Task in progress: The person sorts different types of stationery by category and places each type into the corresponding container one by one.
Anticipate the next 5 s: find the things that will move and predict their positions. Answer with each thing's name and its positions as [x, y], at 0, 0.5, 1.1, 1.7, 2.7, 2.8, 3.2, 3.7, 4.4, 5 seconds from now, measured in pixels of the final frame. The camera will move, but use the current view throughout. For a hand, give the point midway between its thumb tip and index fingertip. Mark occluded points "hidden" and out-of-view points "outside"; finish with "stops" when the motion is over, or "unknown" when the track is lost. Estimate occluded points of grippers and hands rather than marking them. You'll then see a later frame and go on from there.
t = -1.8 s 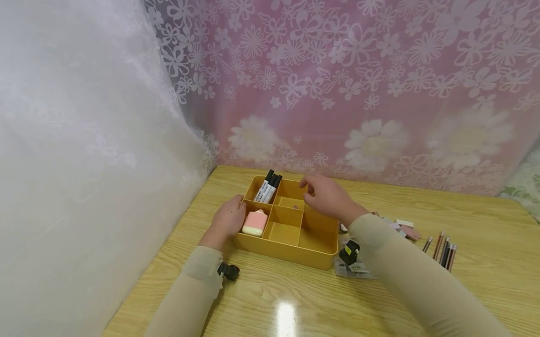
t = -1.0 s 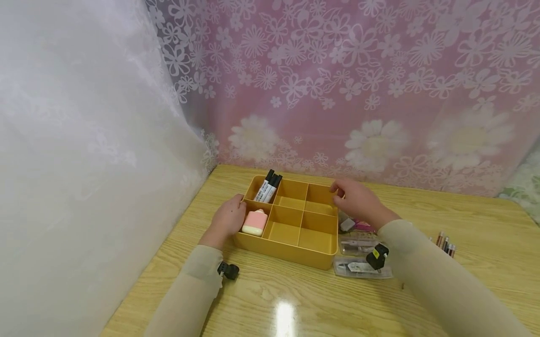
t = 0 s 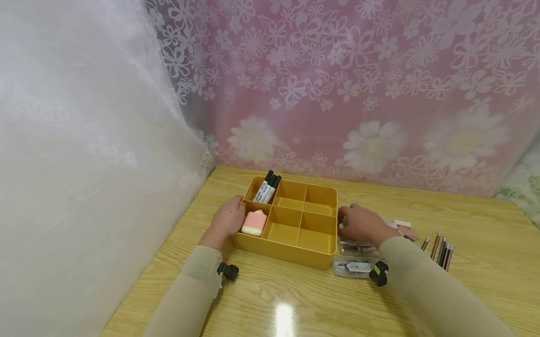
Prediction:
grey-white eraser: [342, 225] [344, 221] [341, 193] [305, 195] [287, 206] stops
white eraser: hidden hidden hidden hidden hidden hidden [378, 229] [379, 228] [350, 201] [315, 193]
right hand: [343, 227] [344, 221] [341, 194] [305, 195] [346, 196] [356, 201] [378, 219] [380, 230] [354, 203] [320, 195]

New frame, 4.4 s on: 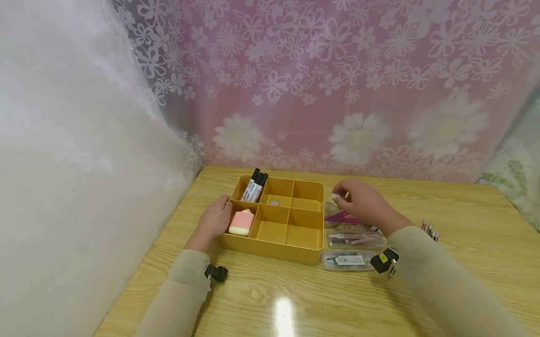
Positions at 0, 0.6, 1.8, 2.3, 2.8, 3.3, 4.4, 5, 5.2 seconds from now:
white eraser: [335, 197] [300, 190] hidden hidden hidden hidden hidden hidden hidden
dusty pink eraser: [392, 223] [392, 223] [392, 223] [392, 223] [392, 223] [391, 220] [386, 215] [321, 209] [300, 206]
right hand: [339, 198] [305, 192] [342, 197] [389, 206] [390, 217] [391, 219] [385, 208] [324, 208] [305, 205]

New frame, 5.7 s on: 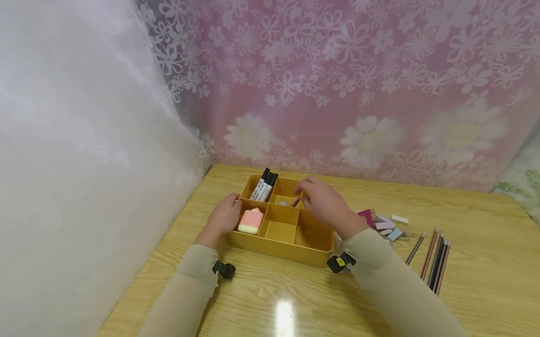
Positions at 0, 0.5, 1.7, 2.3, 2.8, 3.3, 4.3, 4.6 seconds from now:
pale lilac eraser: [385, 226] [385, 226] [385, 226] [382, 226] [382, 230] [379, 224] [314, 197] [300, 198]
right hand: [305, 196] [333, 202] [391, 223] [391, 225] [391, 229] [386, 222] [321, 196] [305, 195]

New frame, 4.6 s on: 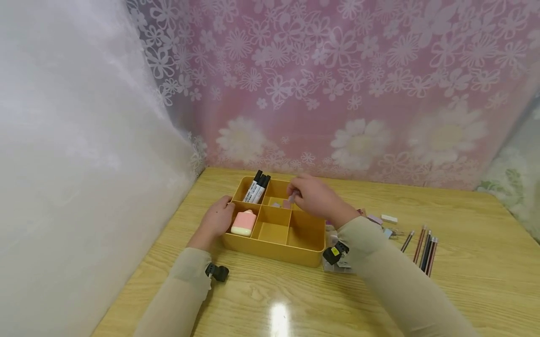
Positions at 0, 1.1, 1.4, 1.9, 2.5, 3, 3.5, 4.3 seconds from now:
small grey eraser: hidden hidden [368, 224] [367, 222] [368, 222] [356, 206] [329, 194] [291, 189]
right hand: [297, 196] [344, 199] [361, 209] [369, 224] [367, 223] [356, 209] [330, 196] [293, 191]

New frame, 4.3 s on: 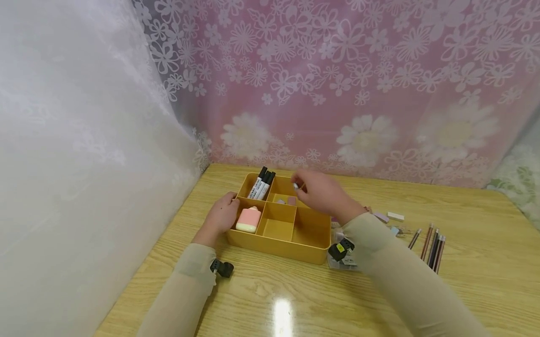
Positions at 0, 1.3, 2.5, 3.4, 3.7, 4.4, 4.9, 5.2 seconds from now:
small grey eraser: [296, 186] [287, 198] stops
pale pink eraser: [381, 217] hidden [373, 211] [357, 192] [337, 193] [297, 190] hidden hidden
right hand: [299, 188] [345, 191] [374, 212] [359, 194] [340, 190] [300, 186] [309, 187] [336, 188]

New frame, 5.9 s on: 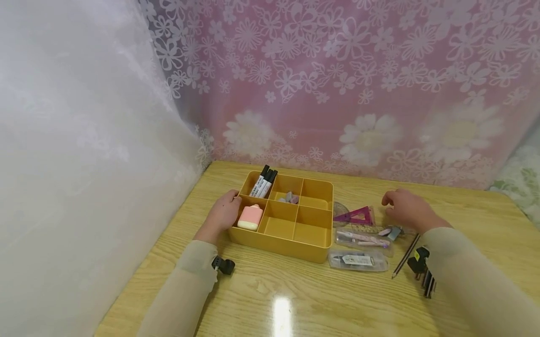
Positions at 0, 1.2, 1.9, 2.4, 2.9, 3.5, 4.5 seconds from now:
long white eraser: hidden [382, 209] [345, 191] [311, 190] [296, 197] stops
right hand: [388, 207] [384, 209] [347, 191] [314, 187] [298, 189] [333, 195] [383, 219]

